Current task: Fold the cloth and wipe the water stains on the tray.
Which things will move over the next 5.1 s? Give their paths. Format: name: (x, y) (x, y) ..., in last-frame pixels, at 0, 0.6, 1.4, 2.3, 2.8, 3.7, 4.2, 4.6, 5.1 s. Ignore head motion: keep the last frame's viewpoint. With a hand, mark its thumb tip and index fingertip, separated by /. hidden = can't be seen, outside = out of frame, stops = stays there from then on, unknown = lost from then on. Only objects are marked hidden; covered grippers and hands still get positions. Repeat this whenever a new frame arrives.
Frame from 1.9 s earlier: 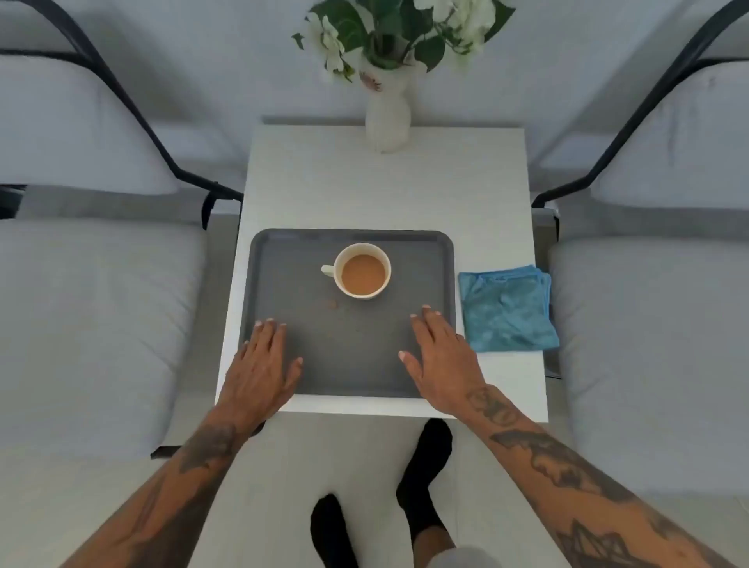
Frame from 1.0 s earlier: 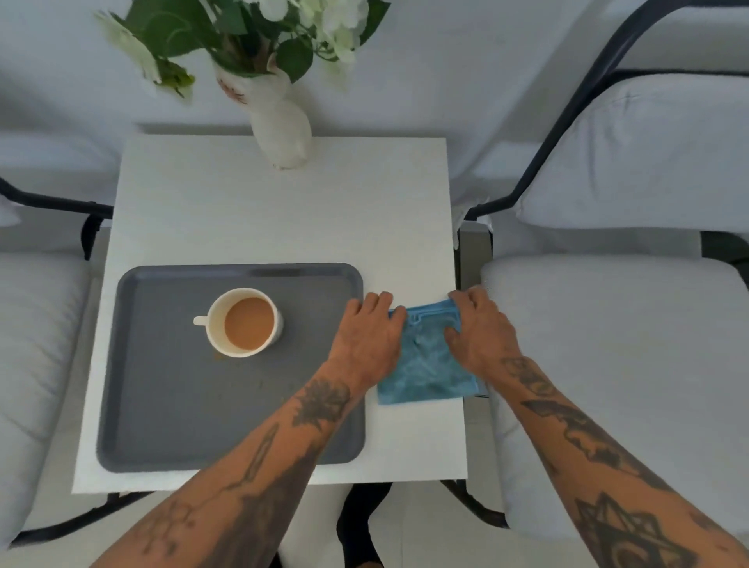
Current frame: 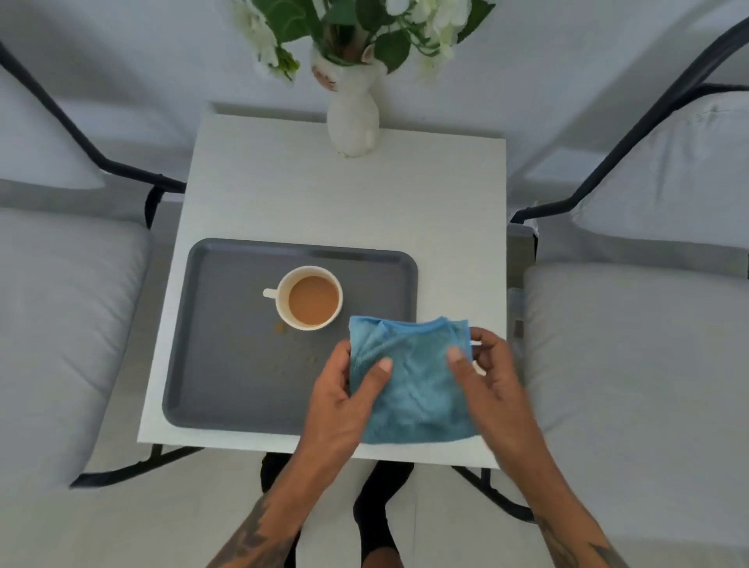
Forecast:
blue cloth: (413, 379) (298, 385) (300, 363) (284, 354) (281, 355) (277, 359) (285, 360) (283, 358) (274, 360)
white coffee cup: (310, 297) (310, 297) (308, 298) (298, 360) (301, 355) (305, 367) stops
left hand: (389, 361)/(385, 348) (256, 367)/(255, 365) (305, 380)/(288, 337) (281, 398)/(265, 340) (278, 398)/(263, 340) (260, 375)/(248, 340) (264, 370)/(253, 363) (264, 368)/(242, 349) (246, 378)/(245, 350)
right hand: (453, 353)/(458, 335) (325, 387)/(335, 370) (292, 330)/(311, 256) (274, 392)/(301, 322) (264, 372)/(319, 327) (296, 411)/(300, 317) (326, 396)/(339, 372) (327, 401)/(348, 363) (290, 408)/(333, 331)

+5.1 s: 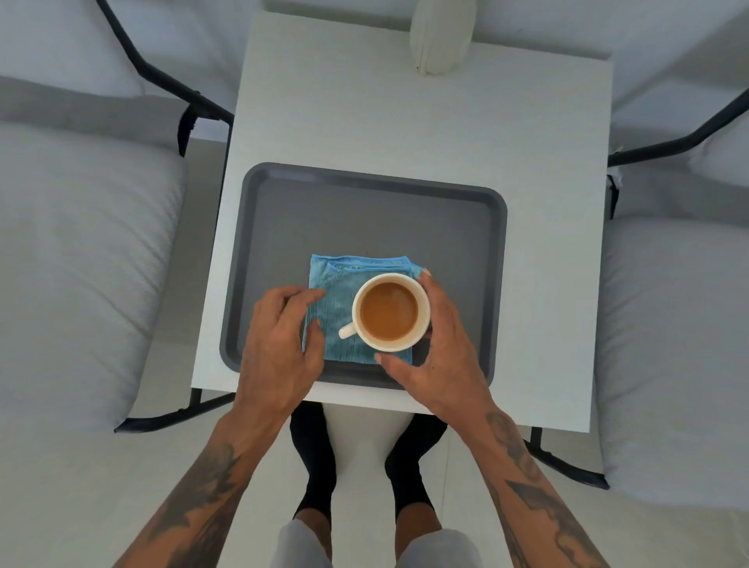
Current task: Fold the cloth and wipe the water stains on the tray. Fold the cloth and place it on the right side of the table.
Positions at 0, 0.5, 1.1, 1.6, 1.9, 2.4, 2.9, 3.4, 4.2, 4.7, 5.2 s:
blue cloth: (349, 305) (349, 302) (351, 247) (369, 415) (369, 359) (340, 289) stops
white coffee cup: (391, 312) (394, 321) (372, 335) (393, 305) (461, 279) (405, 324) (374, 330) (372, 332) (376, 331) (343, 279) (287, 196)
left hand: (317, 323)/(316, 291) (335, 319)/(328, 319) (319, 262)/(363, 283) (355, 320)/(383, 327) (350, 308)/(386, 313) (330, 299)/(314, 268) (356, 373)/(354, 294) (357, 364)/(349, 288) (359, 364)/(360, 290) (326, 321)/(315, 232) (275, 231)/(264, 161)
right hand: (373, 356)/(422, 273) (372, 368)/(403, 283) (353, 430)/(376, 270) (365, 389)/(411, 243) (420, 356)/(480, 224) (379, 381)/(424, 280) (354, 369)/(386, 291) (350, 372)/(397, 291) (390, 368)/(396, 290) (366, 322)/(361, 233) (309, 231)/(306, 158)

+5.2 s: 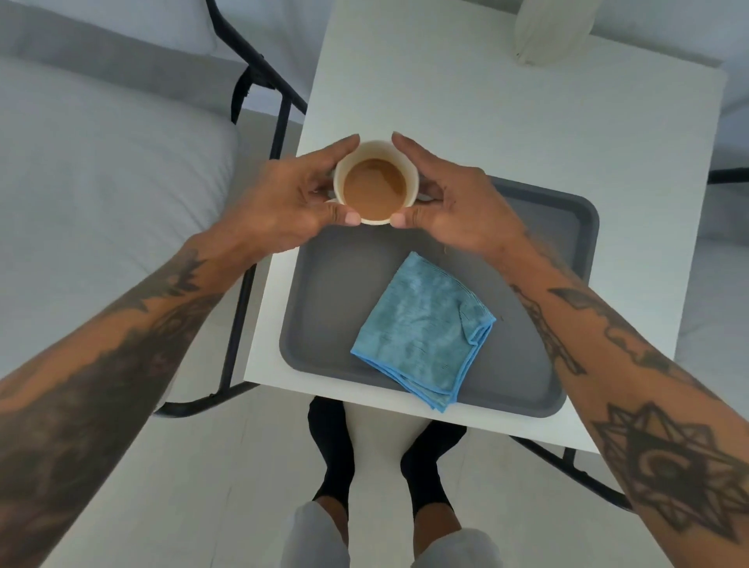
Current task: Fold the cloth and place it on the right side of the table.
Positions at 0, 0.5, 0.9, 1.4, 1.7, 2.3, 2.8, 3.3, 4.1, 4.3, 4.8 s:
blue cloth: (424, 331) (424, 331) (489, 234) (473, 338) (517, 280) (379, 291) (513, 335) (545, 232) (439, 330) (402, 319) (412, 323)
left hand: (361, 222)/(354, 141) (341, 297)/(346, 260) (373, 344)/(357, 298) (365, 343)/(354, 299) (339, 351)/(352, 297) (347, 355)/(359, 258) (359, 344)/(363, 256) (345, 342)/(361, 256) (353, 341)/(359, 254) (352, 336)/(357, 253) (386, 283)/(378, 275)
right hand: (395, 225)/(399, 143) (392, 364)/(398, 317) (460, 267)/(454, 240) (459, 377)/(450, 333) (489, 299)/(502, 263) (343, 337)/(327, 303) (483, 362)/(495, 320) (507, 248)/(526, 213) (407, 357)/(415, 314) (366, 347)/(373, 303) (442, 288)/(452, 273)

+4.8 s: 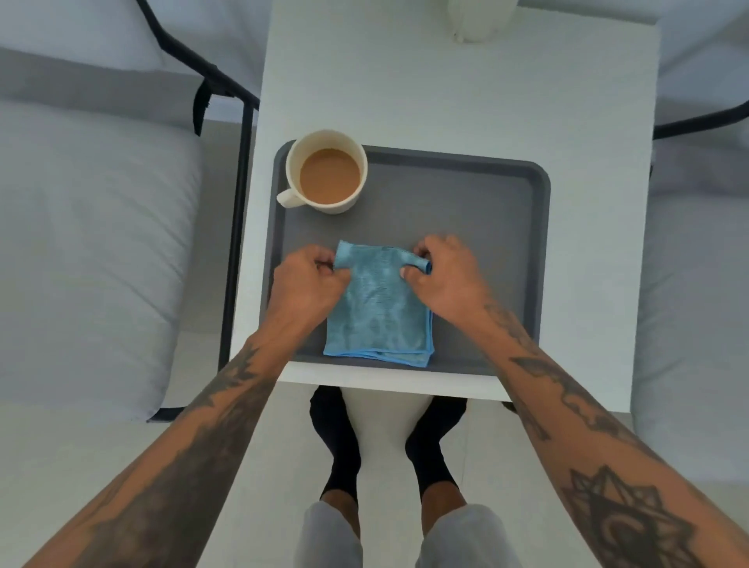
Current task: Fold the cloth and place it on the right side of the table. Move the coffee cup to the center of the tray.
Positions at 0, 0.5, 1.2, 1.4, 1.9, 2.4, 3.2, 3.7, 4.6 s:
blue cloth: (380, 305) (429, 267) (654, 356) (622, 337) (614, 298) (601, 308) stops
white coffee cup: (326, 172) (326, 172) (326, 172) (326, 172) (326, 172) (326, 172) (328, 171) (401, 219) (415, 258)
left hand: (350, 269)/(342, 262) (378, 284)/(389, 257) (568, 343)/(588, 332) (571, 310)/(581, 308) (574, 279)/(597, 248) (506, 227)/(511, 203) (330, 207)/(300, 138) (402, 257)/(370, 179) (293, 242)/(285, 217)
right hand: (405, 268)/(415, 253) (475, 287)/(459, 270) (746, 354)/(733, 343) (675, 320)/(665, 305) (651, 269)/(673, 238) (580, 265)/(576, 226) (340, 198)/(359, 148) (422, 256)/(445, 198) (526, 268)/(533, 244)

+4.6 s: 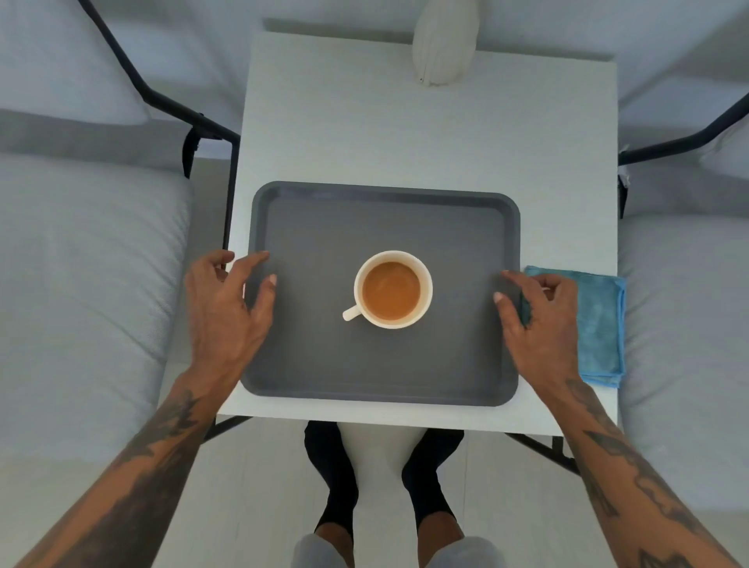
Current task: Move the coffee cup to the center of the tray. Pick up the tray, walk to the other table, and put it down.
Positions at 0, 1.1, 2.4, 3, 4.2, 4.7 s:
white coffee cup: (393, 289) (383, 219) hidden hidden hidden hidden
gray tray: (383, 294) (368, 257) hidden hidden hidden hidden
left hand: (272, 280)/(263, 256) (214, 240)/(166, 183) unknown
right hand: (501, 296)/(507, 273) (542, 217)/(557, 179) unknown

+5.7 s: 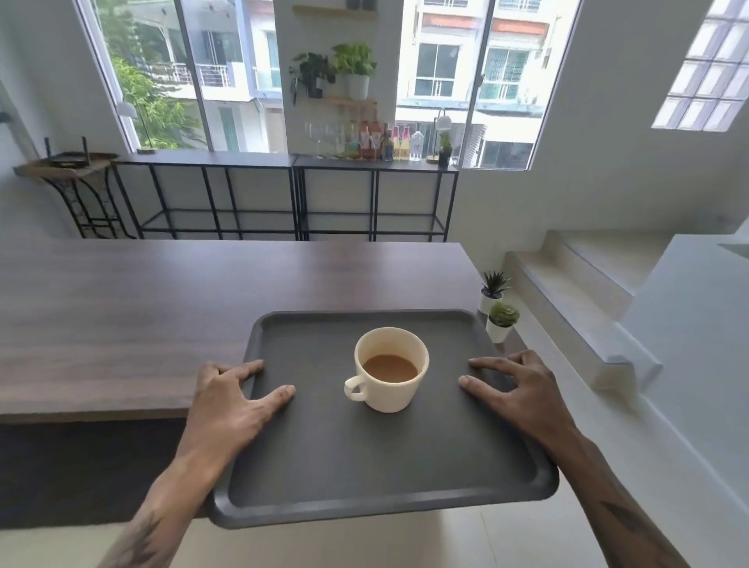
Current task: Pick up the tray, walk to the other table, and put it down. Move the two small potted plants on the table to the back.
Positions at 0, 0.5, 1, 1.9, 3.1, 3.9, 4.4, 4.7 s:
white coffee cup: (391, 368) (396, 337) (397, 331) (396, 318) stops
gray tray: (379, 410) (391, 360) (393, 349) (393, 335) stops
spiky plant in white pot: (491, 293) (491, 293) (491, 293) (491, 293) (494, 290) (386, 237) (351, 245) (344, 221)
rosette succulent in white pot: (501, 322) (501, 322) (501, 322) (501, 322) (500, 322) (441, 250) (414, 252) (405, 228)
left hand: (293, 389)/(259, 359) (335, 352)/(310, 336) (343, 339)/(323, 326) (386, 255)/(388, 250) (495, 299)/(488, 274) (398, 247)/(383, 222) (363, 252)/(346, 227) (355, 229)/(339, 204)
right hand: (464, 384)/(470, 362) (447, 342)/(452, 332) (446, 336)/(454, 327) (487, 322)/(488, 317) (482, 325)/(500, 318) (427, 262)/(438, 250) (403, 264)/(413, 252) (394, 242)/(403, 228)

